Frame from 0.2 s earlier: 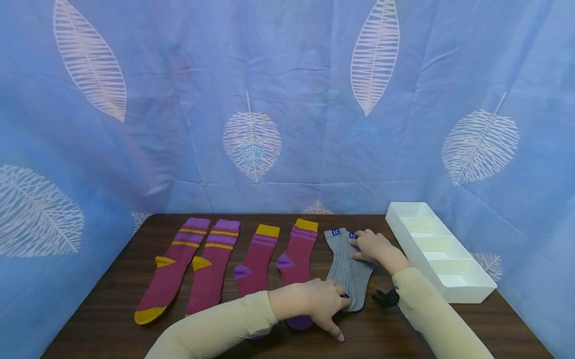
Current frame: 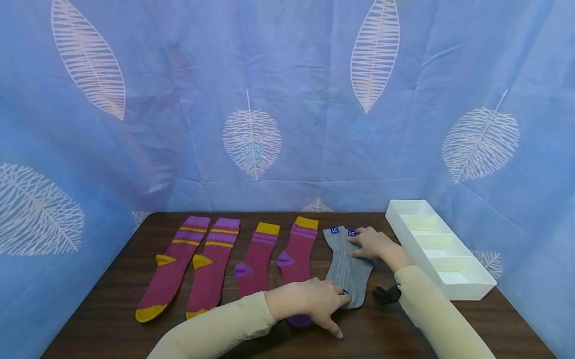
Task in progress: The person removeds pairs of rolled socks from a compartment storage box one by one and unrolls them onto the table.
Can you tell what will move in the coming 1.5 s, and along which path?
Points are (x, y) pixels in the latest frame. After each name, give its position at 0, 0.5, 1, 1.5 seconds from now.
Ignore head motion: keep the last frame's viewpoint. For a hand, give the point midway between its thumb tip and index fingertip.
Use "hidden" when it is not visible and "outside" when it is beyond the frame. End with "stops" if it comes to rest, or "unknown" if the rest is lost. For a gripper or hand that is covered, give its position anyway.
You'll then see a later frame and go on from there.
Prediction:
gray ankle sock with blue logo: (358, 270) (359, 270) (362, 263) (380, 264)
left hand: (354, 318) (354, 328) (359, 321) (389, 328)
right hand: (355, 247) (359, 247) (365, 239) (381, 237)

